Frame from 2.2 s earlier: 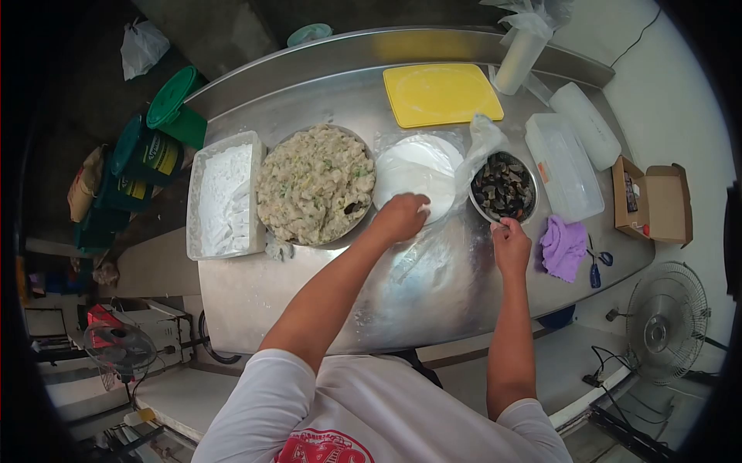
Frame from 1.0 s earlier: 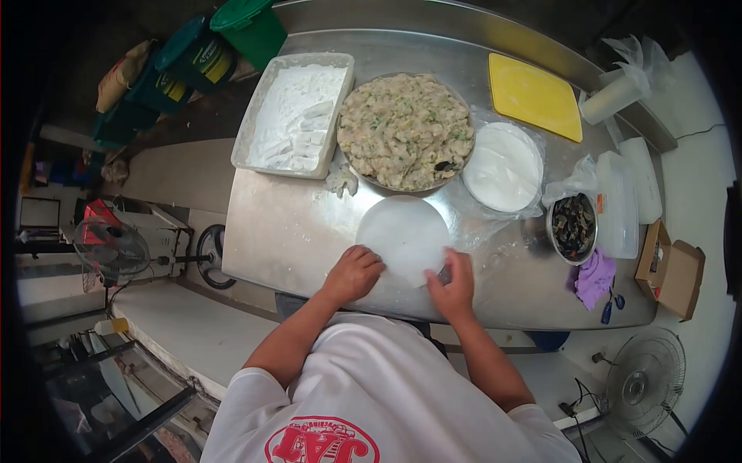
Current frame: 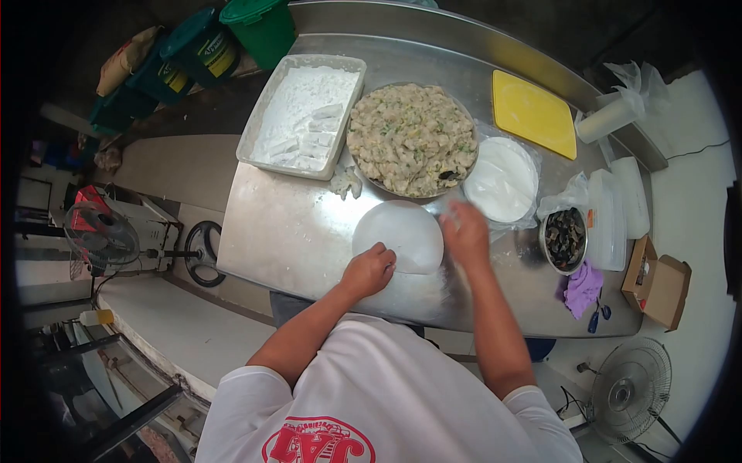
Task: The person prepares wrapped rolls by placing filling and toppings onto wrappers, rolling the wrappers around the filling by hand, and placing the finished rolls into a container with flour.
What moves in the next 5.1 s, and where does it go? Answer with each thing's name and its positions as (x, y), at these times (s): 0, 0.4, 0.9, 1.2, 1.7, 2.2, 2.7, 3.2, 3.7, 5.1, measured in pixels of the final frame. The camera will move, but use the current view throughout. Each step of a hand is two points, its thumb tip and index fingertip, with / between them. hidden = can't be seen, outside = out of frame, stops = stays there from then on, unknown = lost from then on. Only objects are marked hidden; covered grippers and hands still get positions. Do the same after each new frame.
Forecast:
dark topping slice: (448, 175) (442, 180) (442, 192) (417, 241) (390, 259) (389, 259) (384, 258) (395, 259) (394, 259) (396, 267)
portion of beige filling: hidden hidden (437, 187) (403, 245) (392, 255) (397, 255) (390, 256) (396, 254) (397, 253) (397, 263)
left hand: (393, 268)/(391, 263) (406, 273)/(394, 260) (409, 278)/(395, 258) (395, 273)/(389, 245) (386, 267)/(390, 249) (388, 265)/(389, 251) (390, 267)/(387, 247) (388, 266)/(391, 253) (390, 265)/(389, 246) (384, 256)/(380, 243)
right hand: (443, 220)/(450, 203) (448, 190)/(444, 170) (449, 198)/(438, 186) (411, 256)/(410, 237) (402, 266)/(399, 250) (411, 262)/(409, 253) (399, 261)/(396, 252) (405, 253)/(407, 246) (432, 193)/(432, 191) (412, 267)/(406, 257)

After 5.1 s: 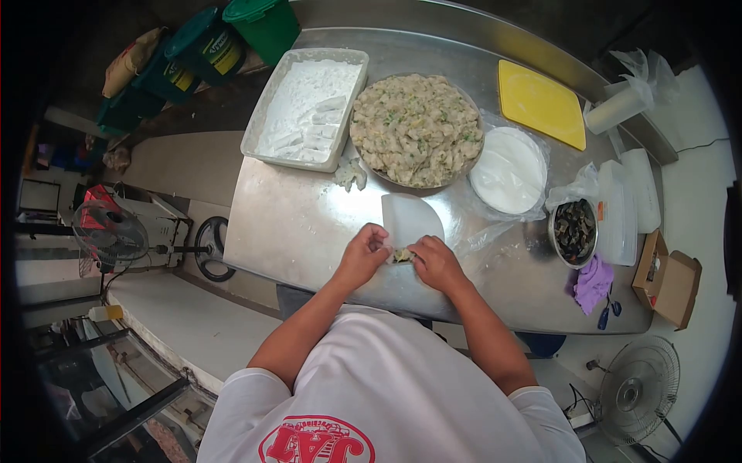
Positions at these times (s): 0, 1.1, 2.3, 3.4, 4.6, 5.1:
round white wrapper: (408, 226) (396, 228) (393, 231) (391, 224) (365, 211) (355, 206)
left hand: (389, 247)/(385, 235) (393, 239)/(391, 223) (389, 254)/(391, 245) (388, 235)/(388, 227) (367, 215)/(368, 192) (360, 202)/(358, 188)
right hand: (418, 259)/(411, 249) (404, 262)/(402, 260) (398, 258)/(396, 246) (397, 239)/(393, 228) (423, 141)/(435, 132) (377, 248)/(368, 215)

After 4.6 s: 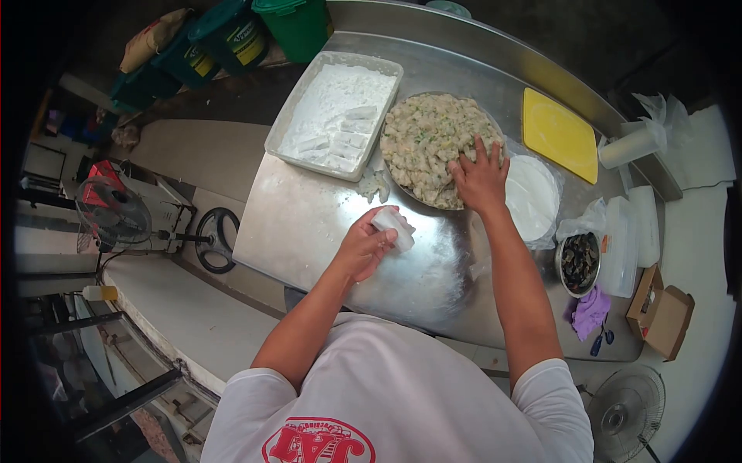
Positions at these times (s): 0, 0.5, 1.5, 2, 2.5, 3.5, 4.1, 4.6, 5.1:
round white wrapper: (393, 228) (385, 223) (323, 130) stops
round white wrapper: hidden hidden hidden hidden (534, 198) (534, 199) (467, 258) (431, 256) (428, 249)
left hand: (394, 231)/(395, 207) (387, 217)/(385, 203) (316, 151)/(321, 124) (303, 87)/(304, 82) (528, 240)/(518, 237) (521, 218)/(522, 211) (440, 278)/(443, 275) (407, 301)/(414, 285) (401, 274)/(404, 260)
right hand: (451, 164)/(462, 155) (401, 265)/(395, 231) (456, 286)/(457, 277) (468, 292)/(470, 284) (485, 306)/(487, 299) (485, 328)/(488, 321) (471, 308)/(481, 292) (437, 293)/(434, 271) (435, 279)/(442, 258)

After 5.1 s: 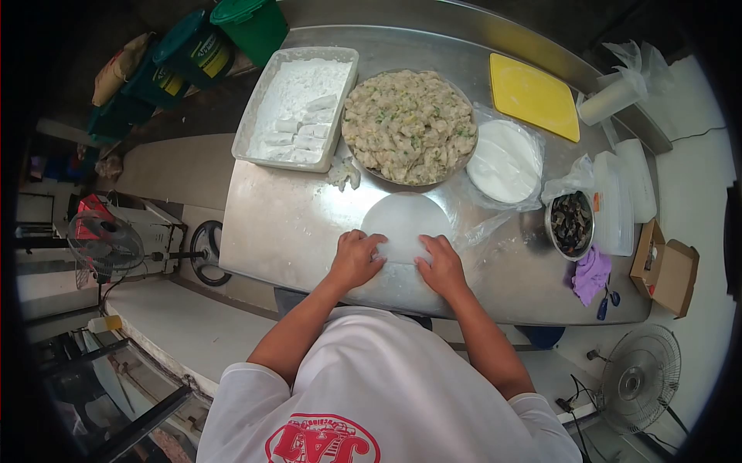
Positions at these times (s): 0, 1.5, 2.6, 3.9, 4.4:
portion of beige filling: hidden (428, 173) (397, 251) stops
left hand: (382, 258)/(384, 243) (405, 263)/(397, 253) (392, 261)/(388, 243) (395, 260)/(393, 243) (394, 262)/(389, 237)
right hand: (419, 259)/(423, 237) (434, 187)/(429, 170) (405, 259)/(394, 233) (411, 258)/(403, 248) (418, 189)/(413, 181)

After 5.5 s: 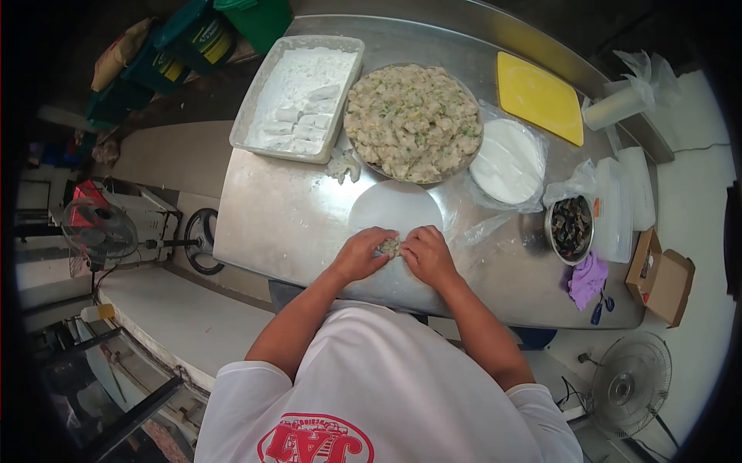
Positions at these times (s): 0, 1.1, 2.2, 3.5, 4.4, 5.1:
left hand: (387, 257)/(395, 234) (392, 253)/(385, 237) (392, 259)/(397, 236) (360, 237)/(351, 228) (386, 242)/(379, 210) (397, 243)/(394, 232)
right hand: (406, 252)/(404, 248) (558, 224)/(565, 210) (409, 256)/(409, 236) (410, 254)/(409, 240) (398, 224)/(384, 212) (416, 255)/(428, 257)

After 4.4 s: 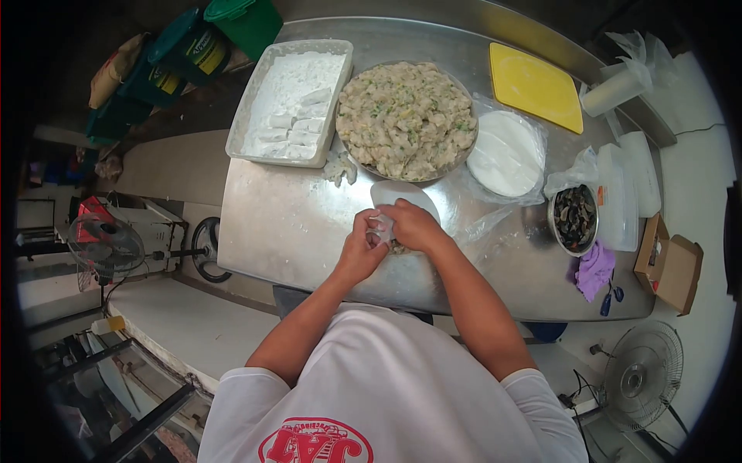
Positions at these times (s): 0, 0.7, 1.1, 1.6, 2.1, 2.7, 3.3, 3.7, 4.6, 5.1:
round white wrapper: (403, 208) (407, 215) (401, 228) (404, 227) (393, 227) (388, 229) (387, 227) (388, 224) (390, 217) (384, 221)
portion of beige filling: (397, 245) (401, 240) (405, 250) (410, 253) hidden hidden hidden hidden hidden hidden
left hand: (386, 243)/(377, 211) (397, 243)/(393, 232) (388, 230)/(378, 208) (379, 216)/(370, 201) (406, 229)/(402, 225) (389, 240)/(389, 201) (385, 264)/(385, 245) (383, 249)/(386, 241) (382, 228)/(384, 221) (380, 240)/(381, 220)
right hand: (397, 223)/(383, 213) (417, 254)/(429, 256) (424, 243)/(437, 237) (431, 251)/(440, 239) (412, 256)/(415, 249) (404, 268)/(398, 259) (398, 267)/(395, 251) (395, 251)/(392, 239) (393, 235)/(388, 221) (393, 241)/(385, 224)

